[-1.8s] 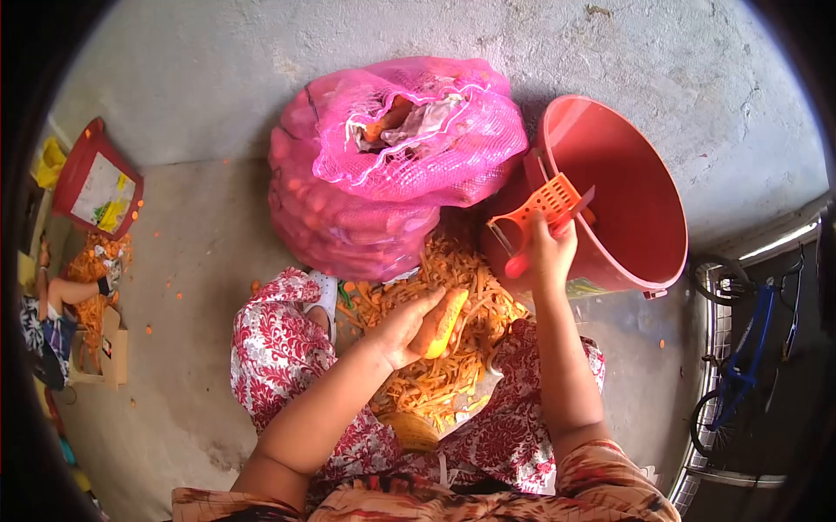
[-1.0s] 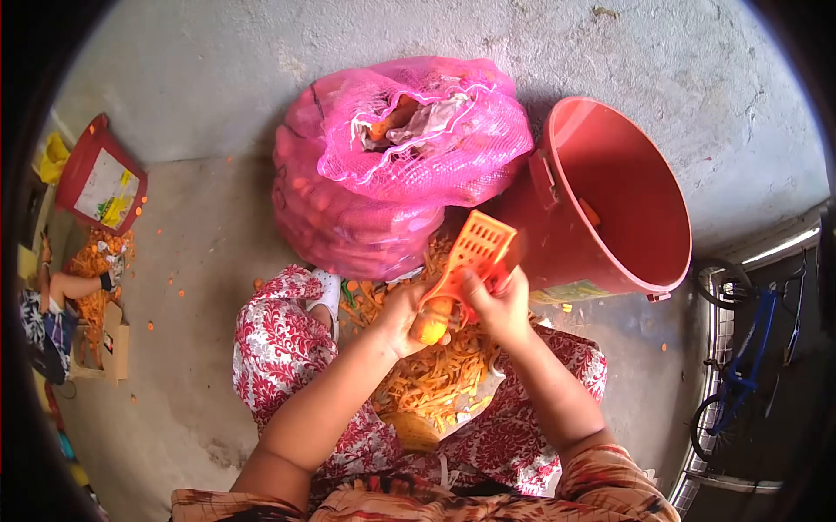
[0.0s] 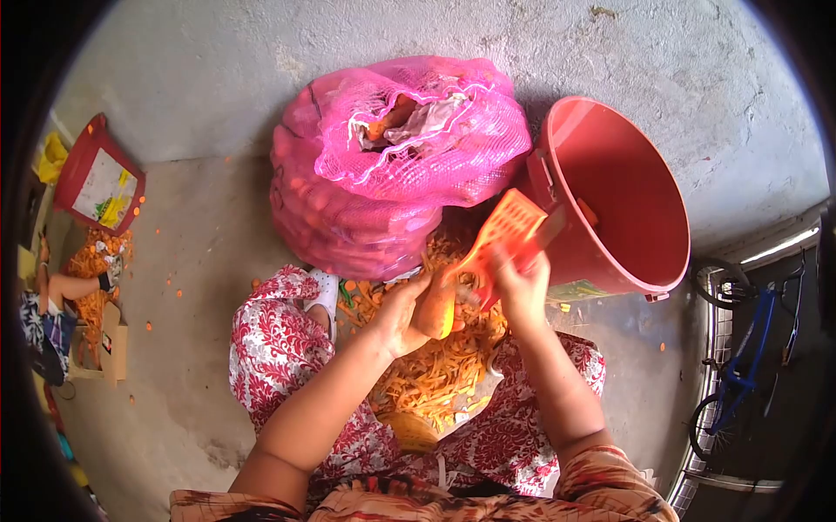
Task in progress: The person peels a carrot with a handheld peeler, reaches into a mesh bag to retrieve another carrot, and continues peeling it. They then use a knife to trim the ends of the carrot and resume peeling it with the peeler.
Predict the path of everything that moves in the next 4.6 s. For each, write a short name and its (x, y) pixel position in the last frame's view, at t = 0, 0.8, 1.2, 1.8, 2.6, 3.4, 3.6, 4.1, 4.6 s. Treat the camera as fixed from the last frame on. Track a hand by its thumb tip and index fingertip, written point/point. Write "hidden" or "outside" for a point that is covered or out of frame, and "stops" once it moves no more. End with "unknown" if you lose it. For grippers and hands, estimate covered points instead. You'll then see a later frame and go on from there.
orange plastic peeler with grater: (500, 235) (535, 220) (457, 266) (457, 268) (464, 260) (458, 269) (516, 225) (466, 258) (468, 255)
red-handled knife: (525, 256) (552, 240) (488, 273) (487, 277) (495, 270) (487, 281) (531, 247) (497, 269) (499, 266)
left hand: (427, 273)/(451, 275) (425, 272)/(450, 288) (432, 280)/(454, 290) (428, 267)/(456, 272) (437, 282)/(460, 294) (429, 271)/(456, 275) (433, 273)/(457, 284) (428, 268)/(456, 280) (426, 270)/(449, 283)
right hand: (493, 249)/(497, 236) (537, 217)/(538, 215) (456, 274)/(463, 255) (450, 284)/(453, 260) (461, 274)/(465, 251) (451, 285)/(455, 261) (509, 233)/(516, 226) (462, 270)/(465, 252) (472, 259)/(478, 240)

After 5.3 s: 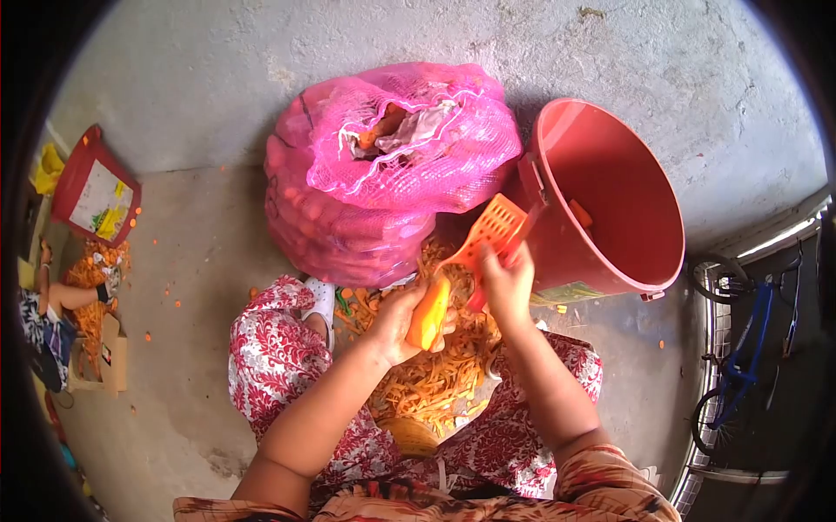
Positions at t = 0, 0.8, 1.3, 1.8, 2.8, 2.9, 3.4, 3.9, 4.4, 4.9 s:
orange plastic peeler with grater: (487, 235) (509, 229) (480, 249) (516, 236) (494, 237) (493, 237) (490, 250) (499, 245) (514, 233) (503, 245)
red-handled knife: (509, 252) (524, 247) (503, 257) (533, 254) (510, 252) (509, 252) (492, 281) (508, 267) (531, 253) (520, 264)
short tapered carrot: (430, 312) (424, 307) (418, 283) (425, 298) (427, 300) (421, 289) (439, 273) (443, 294) (438, 325) (451, 307)
left hand: (425, 281)/(448, 298) (420, 270)/(438, 285) (434, 300)/(422, 269) (444, 302)/(441, 284) (434, 293)/(434, 276) (424, 279)/(425, 265) (424, 280)/(414, 259) (461, 310)/(451, 283) (444, 297)/(444, 310) (436, 276)/(454, 293)
right hand: (483, 246)/(487, 237) (502, 236)/(508, 230) (483, 263)/(491, 261) (515, 240)/(516, 238) (491, 242)/(494, 243) (490, 242)/(493, 242) (492, 254)/(489, 254) (499, 250)/(500, 248) (515, 240)/(519, 243) (507, 250)/(499, 254)

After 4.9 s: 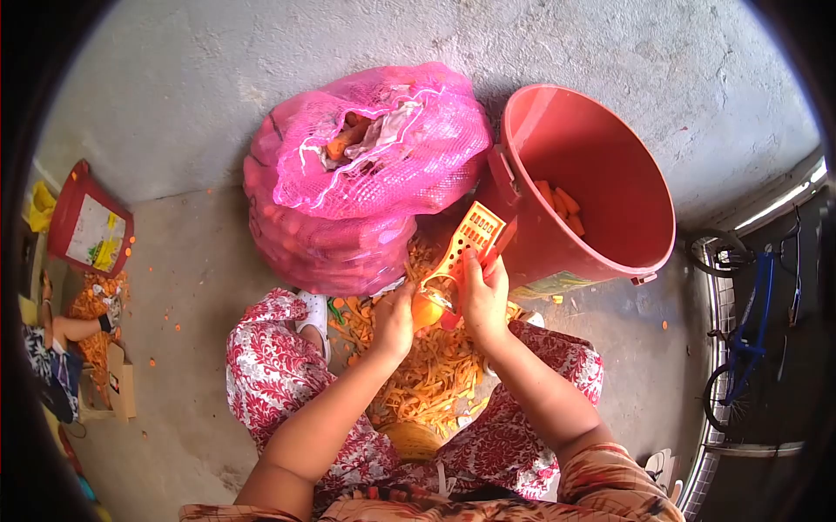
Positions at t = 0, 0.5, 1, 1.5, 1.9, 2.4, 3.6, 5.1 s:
orange plastic peeler with grater: (469, 243) (467, 246) (470, 236) (473, 251) (477, 259) (505, 234) (557, 236) hidden
red-handled knife: (489, 261) (490, 260) (484, 255) (498, 261) (499, 275) (517, 255) (570, 255) hidden
short tapered carrot: (425, 311) (428, 314) (417, 321) (428, 332) (439, 332) (435, 330) hidden hidden
left hand: (406, 281)/(427, 296) (409, 285)/(429, 304) (398, 291)/(424, 296) (420, 305)/(439, 329) (430, 297)/(458, 313) (431, 304)/(437, 315) outside unknown
right hand: (473, 248)/(466, 253) (468, 252)/(464, 258) (473, 240)/(470, 244) (478, 253)/(474, 255) (478, 266)/(483, 268) (505, 239)/(507, 249) (565, 237)/(559, 237) unknown

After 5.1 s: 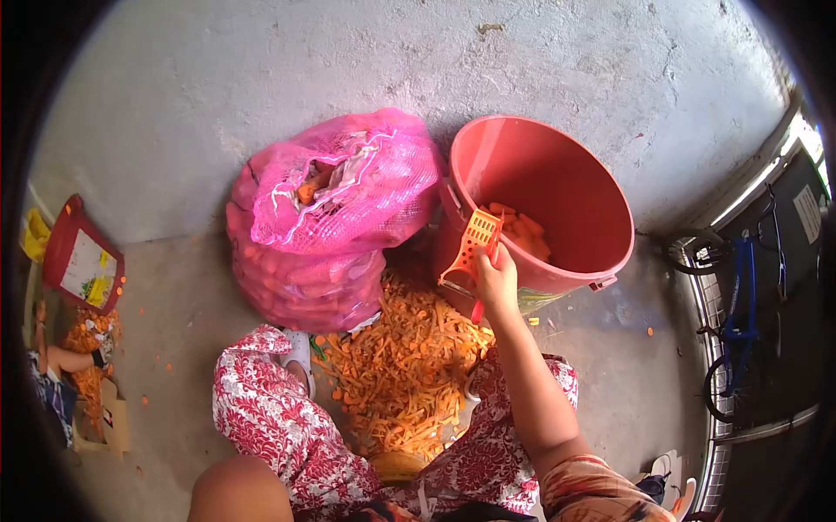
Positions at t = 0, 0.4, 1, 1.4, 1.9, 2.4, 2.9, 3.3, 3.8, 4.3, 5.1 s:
orange plastic peeler with grater: hidden hidden (478, 245) (411, 267) (386, 269) (380, 269) (378, 265) (376, 268) (377, 271) (386, 265) (383, 268)
red-handled knife: hidden hidden (497, 256) (428, 274) (404, 273) (400, 275) (396, 271) (395, 275) (394, 276) (405, 272) (401, 274)
long carrot: hidden hidden hidden hidden hidden hidden hidden hidden hidden (279, 167) (301, 247)

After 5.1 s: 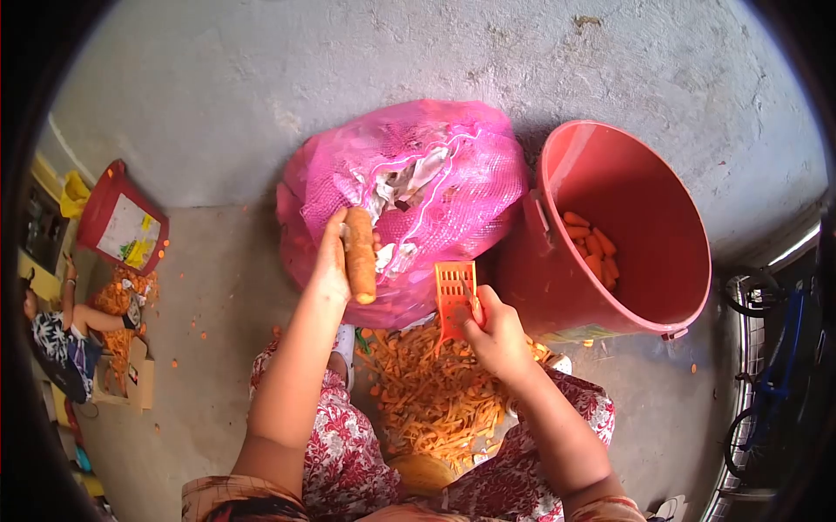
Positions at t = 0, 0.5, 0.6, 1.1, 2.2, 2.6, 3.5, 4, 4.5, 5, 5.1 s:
orange plastic peeler with grater: (455, 296) (449, 294) (447, 292) (457, 287) (473, 272) (469, 272) (504, 257) (455, 282) (561, 236) (463, 293) (465, 289)
red-handled knife: (474, 305) (467, 301) (466, 299) (476, 291) (500, 286) (496, 286) (525, 281) (486, 295) (569, 263) (487, 318) (487, 315)
long carrot: (359, 254) (371, 263) (370, 266) (363, 282) (432, 285) (437, 298) (433, 300) (434, 322) (455, 338) (432, 319) (432, 322)
left hand: (345, 207)/(367, 219) (379, 254)/(342, 209) (378, 268)/(359, 225) (362, 284)/(345, 259) (407, 282)/(432, 280) (420, 286)/(449, 291) (417, 298)/(443, 307) (422, 294)/(447, 314) (427, 321)/(452, 343) (415, 300)/(445, 322) (415, 300)/(445, 323)
right hand: (467, 318)/(476, 308) (460, 312)/(470, 304) (458, 309)/(469, 303) (465, 299)/(478, 299) (480, 271)/(481, 267) (473, 277)/(476, 271) (503, 265)/(508, 252) (457, 290)/(461, 286) (556, 240)/(559, 249) (454, 308)/(469, 286) (455, 307)/(470, 285)

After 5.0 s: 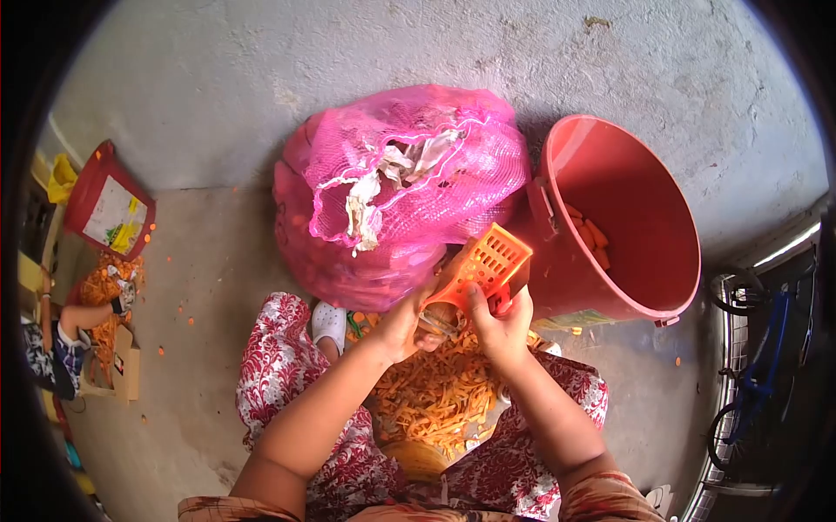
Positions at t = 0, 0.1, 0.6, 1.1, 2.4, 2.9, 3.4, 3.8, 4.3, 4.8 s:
orange plastic peeler with grater: (479, 270) (481, 267) (478, 270) (573, 226) (545, 233) (468, 274) (561, 223) (470, 275) (491, 255) (463, 276)
red-handled knife: (503, 295) (504, 293) (501, 291) (581, 255) (557, 266) (493, 296) (563, 254) (493, 299) (511, 278) (490, 295)
long carrot: (444, 298) (443, 301) (445, 302) (456, 301) (449, 283) (441, 275) (457, 311) (440, 281) (443, 296) (434, 298)
left hand: (428, 279)/(455, 301) (427, 279)/(457, 302) (430, 279)/(457, 298) (429, 292)/(456, 313) (425, 281)/(457, 294) (426, 259)/(465, 274) (442, 291)/(464, 310) (429, 269)/(465, 275) (432, 278)/(466, 294) (427, 274)/(458, 285)
right hand: (471, 285)/(486, 264) (472, 284)/(486, 263) (471, 282)/(481, 270) (568, 232)/(574, 229) (535, 240)/(538, 240) (460, 289)/(459, 291) (551, 227)/(555, 224) (459, 293)/(455, 291) (494, 260)/(497, 255) (457, 292)/(457, 283)

